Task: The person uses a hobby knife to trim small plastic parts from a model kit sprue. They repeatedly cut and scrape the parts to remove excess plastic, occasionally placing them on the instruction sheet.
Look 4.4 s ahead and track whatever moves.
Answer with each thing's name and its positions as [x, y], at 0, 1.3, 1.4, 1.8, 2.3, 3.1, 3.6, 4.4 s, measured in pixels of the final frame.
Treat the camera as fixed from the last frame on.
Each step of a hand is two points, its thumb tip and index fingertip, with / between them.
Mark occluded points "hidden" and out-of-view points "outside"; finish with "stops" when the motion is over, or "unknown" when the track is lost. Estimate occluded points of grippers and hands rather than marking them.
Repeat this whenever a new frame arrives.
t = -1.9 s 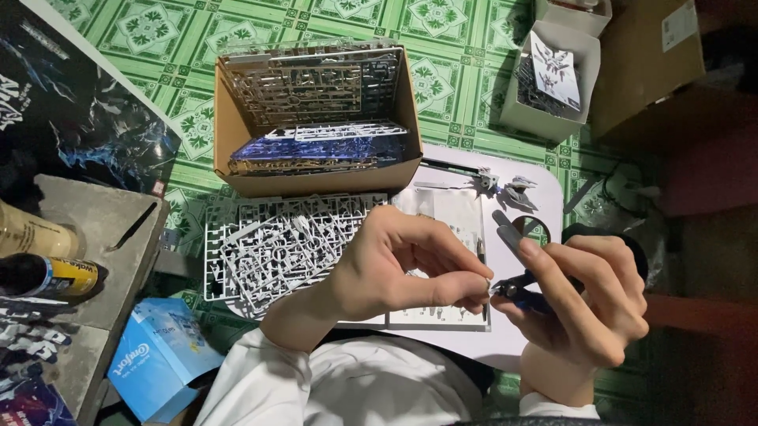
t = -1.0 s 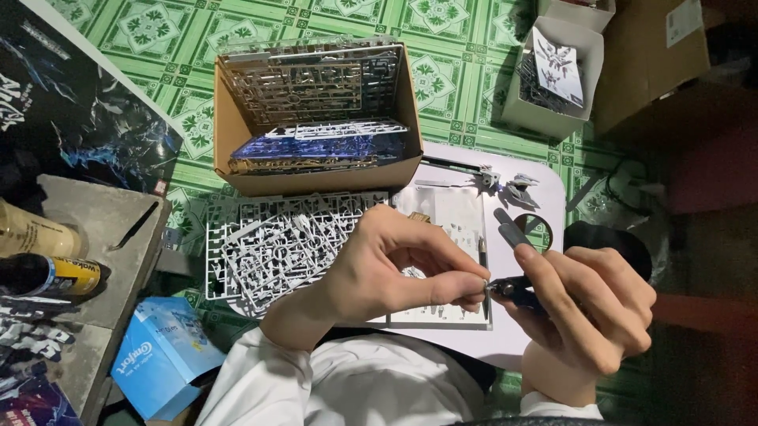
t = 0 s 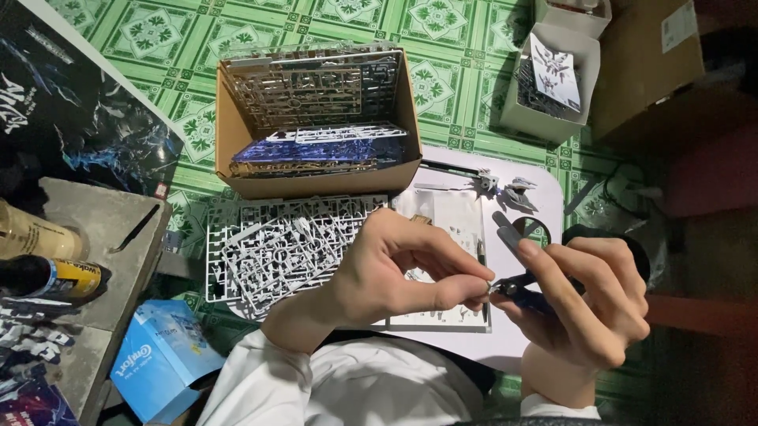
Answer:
blue-handled nippers: [521, 291] [520, 292] [520, 292] [520, 294] [531, 292] [522, 297] [520, 297] [570, 283]
tiny white plastic part: [491, 286] [491, 287] [491, 287] [490, 288] [489, 289] [490, 293] [490, 291] [485, 271]
left hand: [479, 294]/[489, 279] [477, 292]/[488, 280] [478, 294]/[488, 282] [475, 296]/[487, 281] [478, 295]/[487, 283] [475, 301]/[485, 282] [476, 298]/[485, 283] [471, 281]/[485, 264]
right hand: [501, 297]/[527, 246] [499, 297]/[525, 246] [496, 296]/[524, 248] [497, 295]/[524, 251] [510, 299]/[534, 249] [500, 298]/[528, 254] [498, 294]/[525, 255] [553, 296]/[550, 238]

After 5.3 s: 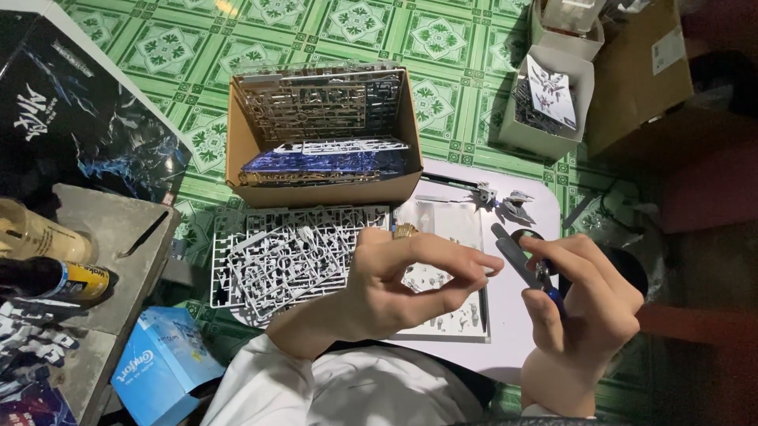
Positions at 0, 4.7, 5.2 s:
left hand: [473, 293]/[477, 275] [401, 242]/[405, 233] [372, 303]/[379, 283]

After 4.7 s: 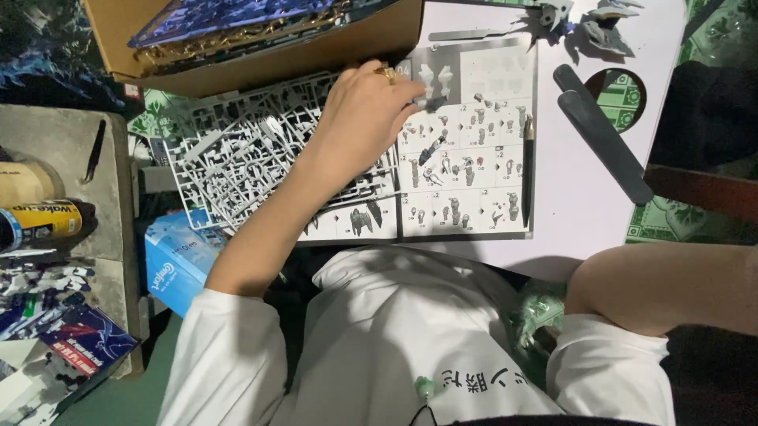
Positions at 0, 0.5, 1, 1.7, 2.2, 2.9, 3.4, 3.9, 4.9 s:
blue-handled nippers: hidden hidden [684, 163] [556, 177] [559, 183] [536, 202] [520, 195] [515, 182] [519, 204]
stack of white sprues: [275, 156] [272, 154] [253, 162] [262, 159] stops
small dark and white model limb assembly: [432, 148] [432, 148] [432, 148] [432, 148] [428, 178] [441, 185] stops
left hand: [413, 112]/[419, 98] [383, 200]/[388, 174] [380, 210]/[386, 184] [435, 247]/[438, 222] [446, 203]/[443, 165] [427, 219]/[432, 215] [417, 264]/[417, 266] [345, 270]/[363, 258] [353, 268]/[372, 253]

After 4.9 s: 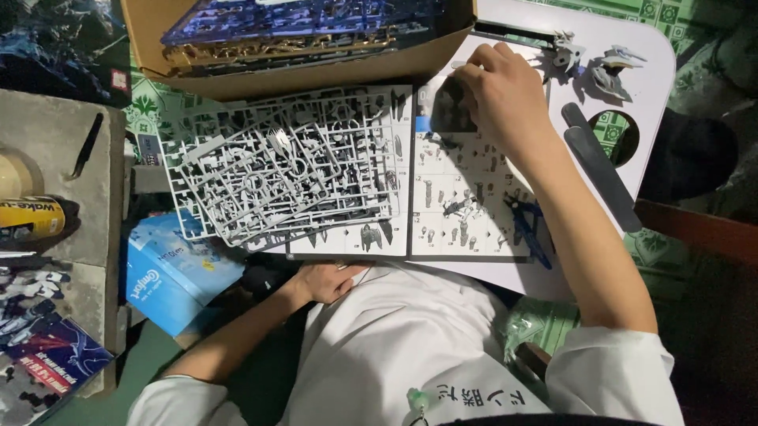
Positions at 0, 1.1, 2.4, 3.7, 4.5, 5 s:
blue-handled nippers: [529, 228] [529, 225] [642, 267] [647, 250] [716, 287] [683, 277]
tiny white plastic part: hidden [481, 250] outside outside outside outside
left hand: [349, 280]/[369, 265] [478, 249]/[478, 246] outside/[749, 380] outside/[750, 366] [748, 406]/outside [731, 381]/outside
right hand: [474, 86]/[458, 72] [526, 242]/[544, 206] outside/[616, 319] [709, 369]/[666, 257] outside [707, 305]/outside

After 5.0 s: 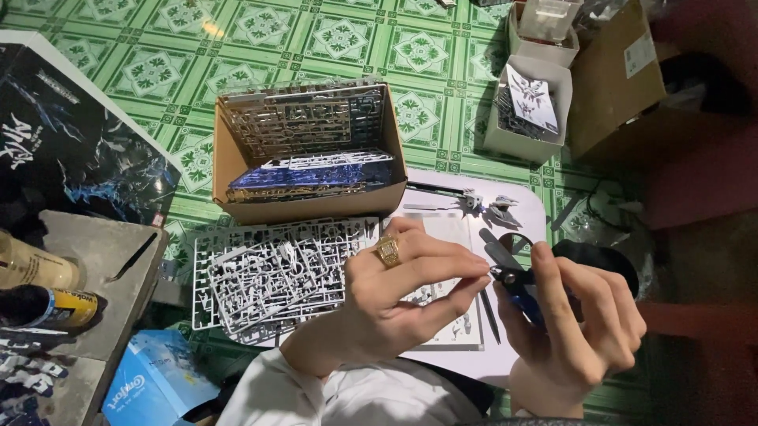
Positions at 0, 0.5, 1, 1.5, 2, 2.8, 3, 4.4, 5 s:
blue-handled nippers: [520, 290] [516, 290] [553, 294] [548, 288] [556, 288] [555, 294] [545, 293] [515, 291] [514, 291]
tiny white plastic part: [490, 271] [487, 271] [485, 272] [500, 282] [495, 280] [501, 288] [502, 284] [486, 289] [486, 288]
left hand: [485, 279]/[482, 268] [484, 283]/[479, 272] [484, 285]/[477, 270] [493, 290]/[499, 273] [493, 293]/[497, 267] [499, 305]/[498, 282] [496, 300]/[500, 279] [477, 288]/[480, 292] [477, 287]/[481, 290]
right hand: [499, 273]/[540, 248] [493, 274]/[532, 247] [548, 275]/[550, 243] [508, 287]/[513, 282] [516, 288]/[512, 286] [514, 292]/[512, 285] [504, 291]/[507, 286] [490, 291]/[513, 244] [494, 286]/[514, 245]

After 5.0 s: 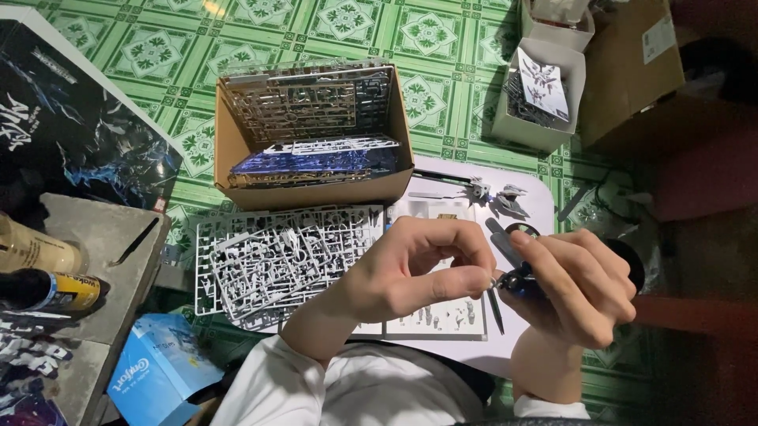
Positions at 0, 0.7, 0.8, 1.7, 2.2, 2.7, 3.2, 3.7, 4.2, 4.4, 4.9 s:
blue-handled nippers: [521, 284] [523, 283] [522, 283] [524, 289] [520, 286] [517, 285] [517, 287] [534, 287] [594, 265] [590, 261] [591, 259]
left hand: [484, 280]/[488, 283] [483, 279]/[487, 282] [483, 279]/[486, 283] [478, 279]/[480, 286] [477, 279]/[479, 286] [478, 276]/[476, 284] [478, 275]/[476, 286] [479, 283]/[475, 292] [463, 239]/[459, 250] [436, 243]/[445, 243] [422, 233]/[430, 235]
right hand: [501, 279]/[523, 236] [497, 285]/[526, 233] [496, 284]/[526, 232] [496, 290]/[524, 239] [495, 286]/[523, 235] [494, 284]/[521, 235] [493, 293]/[520, 237] [508, 278]/[535, 237] [558, 253]/[587, 211] [556, 251]/[583, 208] [551, 250]/[581, 203]

